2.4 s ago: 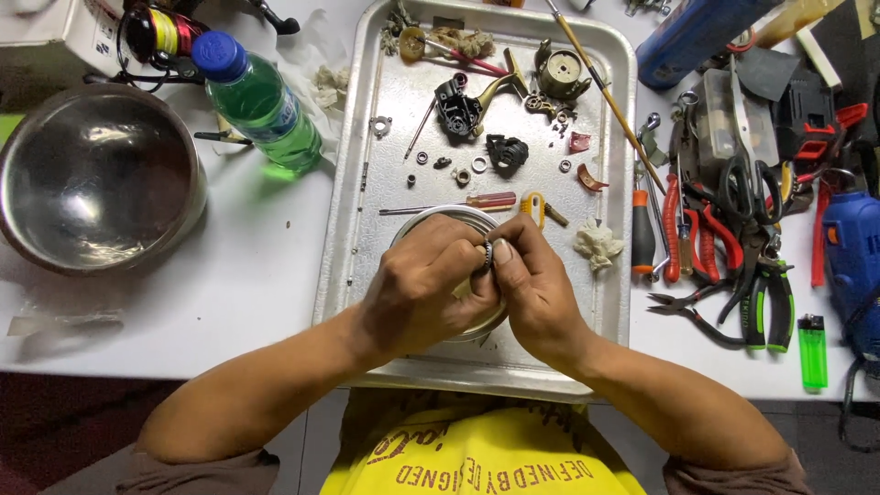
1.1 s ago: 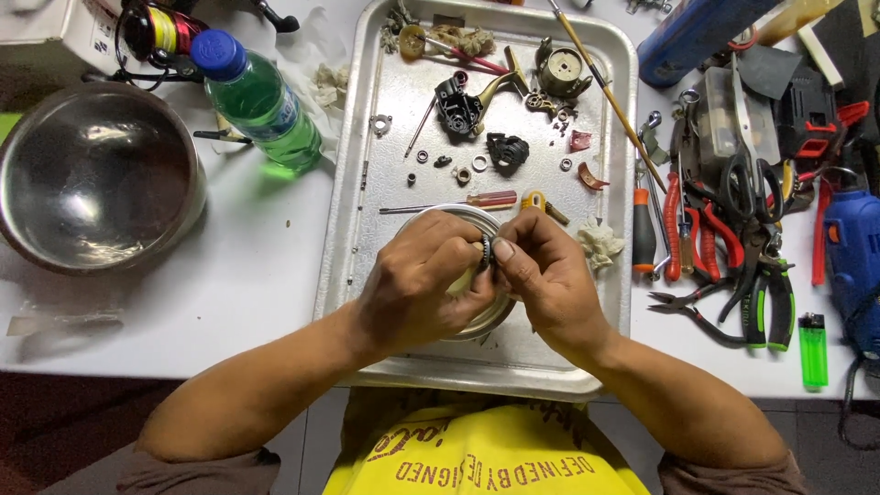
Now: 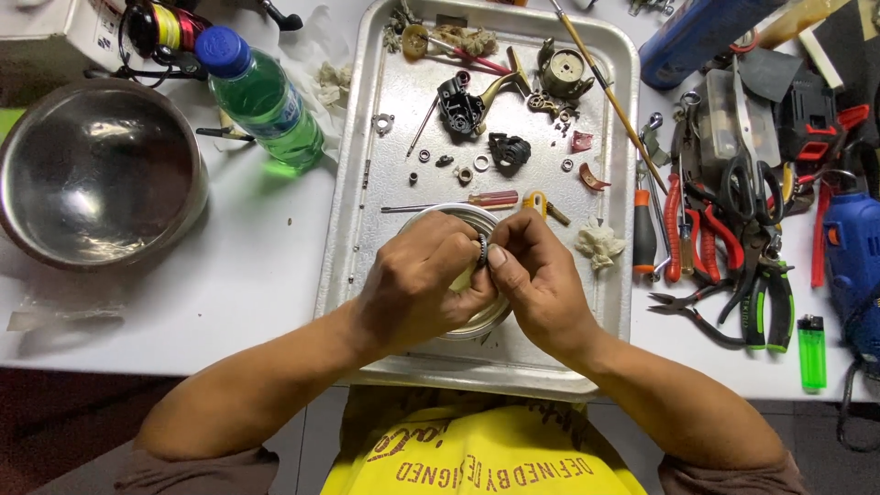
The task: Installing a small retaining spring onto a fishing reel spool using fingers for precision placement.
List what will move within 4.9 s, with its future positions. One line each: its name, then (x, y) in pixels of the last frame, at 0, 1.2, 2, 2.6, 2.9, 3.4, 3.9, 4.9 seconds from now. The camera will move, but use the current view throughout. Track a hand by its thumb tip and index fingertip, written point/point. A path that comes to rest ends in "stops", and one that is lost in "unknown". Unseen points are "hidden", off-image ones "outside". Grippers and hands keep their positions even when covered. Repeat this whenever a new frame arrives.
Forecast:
right hand: (494, 247)/(489, 247) (491, 235)/(471, 246) (495, 235)/(475, 243) (499, 231)/(482, 241) (499, 232)/(482, 242) (503, 231)/(482, 242) (498, 231)/(480, 237) (498, 224)/(487, 228)

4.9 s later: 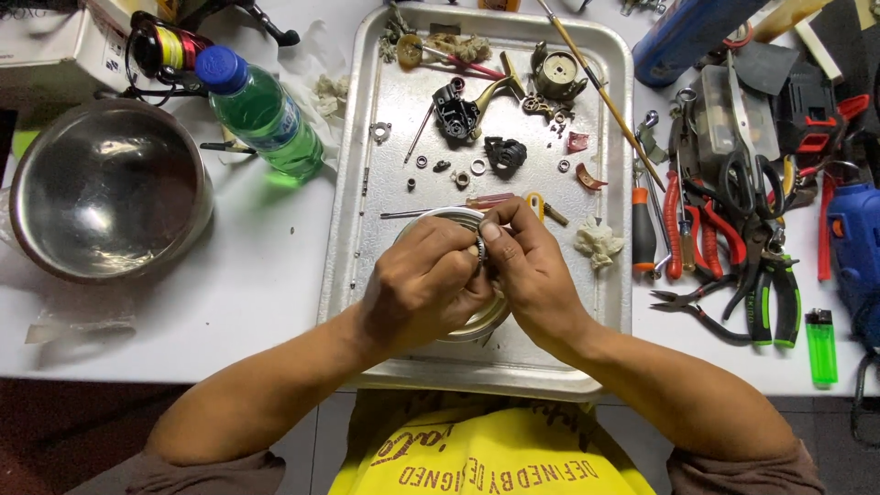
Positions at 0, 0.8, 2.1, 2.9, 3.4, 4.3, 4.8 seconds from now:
right hand: (493, 226)/(483, 231) (485, 238)/(486, 247) (491, 239)/(477, 242) (488, 238)/(474, 238) (494, 233)/(478, 239) (488, 244)/(475, 241) (495, 238)/(480, 239)

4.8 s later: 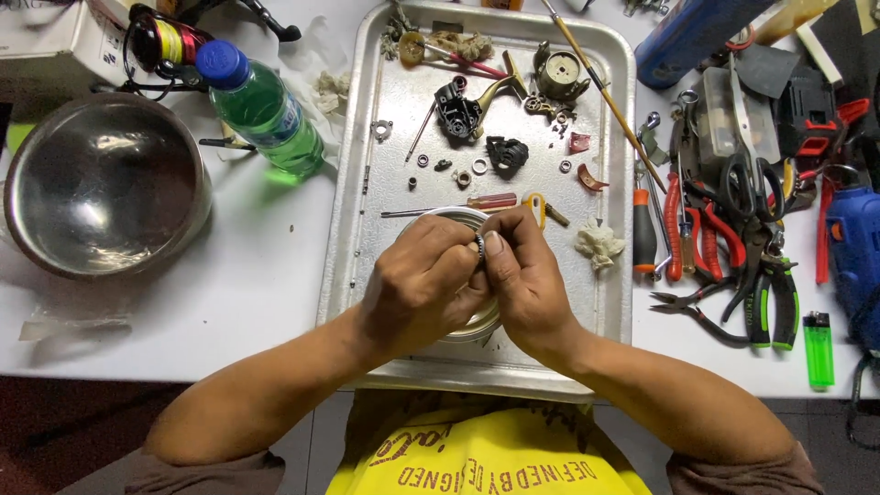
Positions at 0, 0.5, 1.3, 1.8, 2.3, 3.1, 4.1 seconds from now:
left hand: (490, 252)/(481, 261) (495, 254)/(483, 264) (488, 252)/(477, 262) (485, 254)/(474, 264) (475, 248)/(463, 257) stops
right hand: (499, 238)/(483, 238) (500, 229)/(480, 238) (497, 227)/(479, 237) (496, 228)/(487, 229) (503, 224)/(502, 218) (481, 235)/(490, 235) (479, 241)/(481, 247)

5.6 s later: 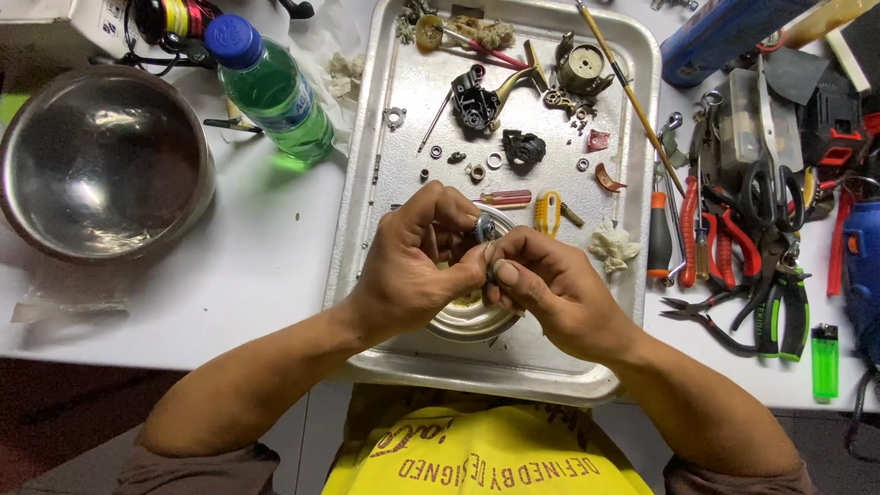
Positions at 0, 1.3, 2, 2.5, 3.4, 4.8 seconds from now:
small toothed metal reel spool: (490, 231) (469, 283) (464, 240) (470, 245) (482, 246) (497, 257)
left hand: (484, 248)/(469, 232) (477, 308)/(458, 275) (468, 264)/(441, 249) (472, 264)/(452, 242) (480, 263)/(462, 250) (499, 270)/(490, 274)
right hand: (501, 264)/(486, 277) (525, 304)/(500, 300) (511, 264)/(504, 238) (505, 274)/(494, 245) (522, 252)/(529, 246) (508, 251)/(495, 251)

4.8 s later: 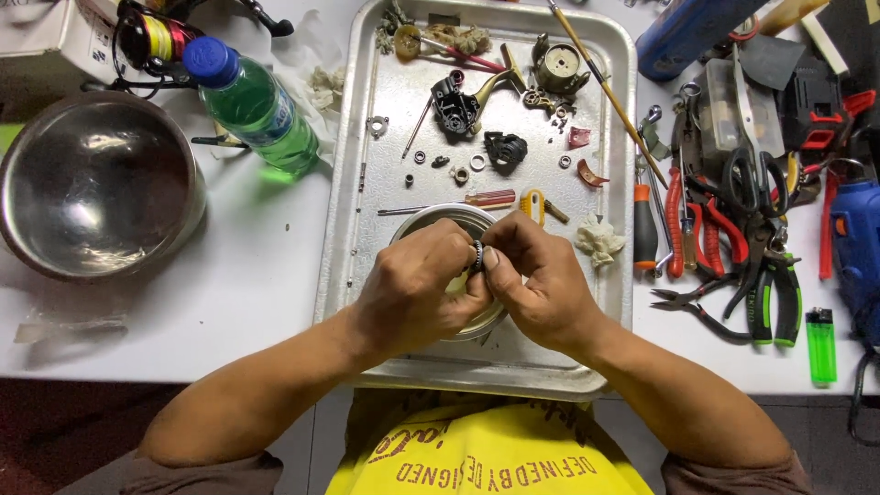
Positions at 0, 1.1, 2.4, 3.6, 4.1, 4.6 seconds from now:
small toothed metal reel spool: (478, 256) (479, 255) (489, 260) (459, 237) (464, 241) (465, 241)
left hand: (482, 268)/(472, 272) (486, 265)/(475, 269) (491, 269)/(484, 278) (459, 248)/(445, 256) (466, 253)/(452, 262) (468, 251)/(454, 260)
right hand: (489, 249)/(477, 250) (491, 250)/(479, 253) (502, 234)/(490, 245) (624, 376)/(603, 380) unknown

